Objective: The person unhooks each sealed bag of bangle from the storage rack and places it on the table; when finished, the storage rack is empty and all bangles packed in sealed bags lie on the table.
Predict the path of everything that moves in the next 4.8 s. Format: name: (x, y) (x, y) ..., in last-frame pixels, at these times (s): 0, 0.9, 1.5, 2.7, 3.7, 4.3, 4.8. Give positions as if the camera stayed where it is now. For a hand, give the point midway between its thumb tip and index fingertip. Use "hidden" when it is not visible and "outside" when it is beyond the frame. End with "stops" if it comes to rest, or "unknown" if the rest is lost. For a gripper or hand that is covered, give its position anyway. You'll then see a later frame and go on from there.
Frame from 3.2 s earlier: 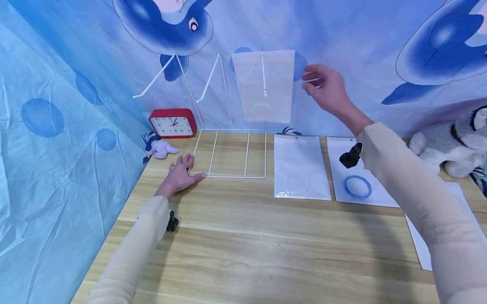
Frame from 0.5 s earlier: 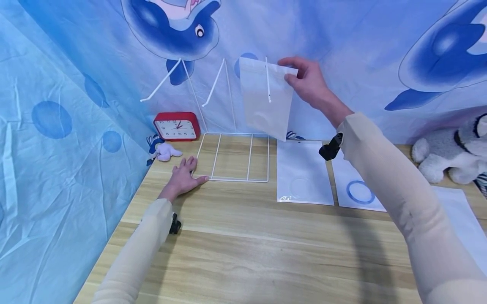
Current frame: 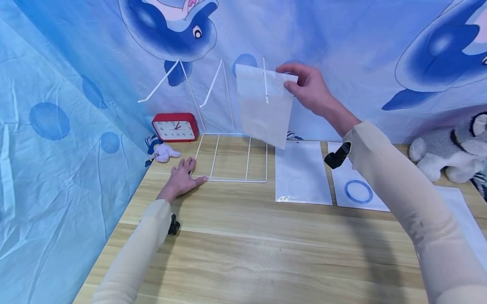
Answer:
white sealed bag with clear bangle: (265, 106) (265, 117) (266, 128) (262, 140) (243, 206) (244, 217) (242, 227)
right hand: (277, 74) (282, 87) (285, 96) (285, 103) (268, 181) (260, 175) (256, 183)

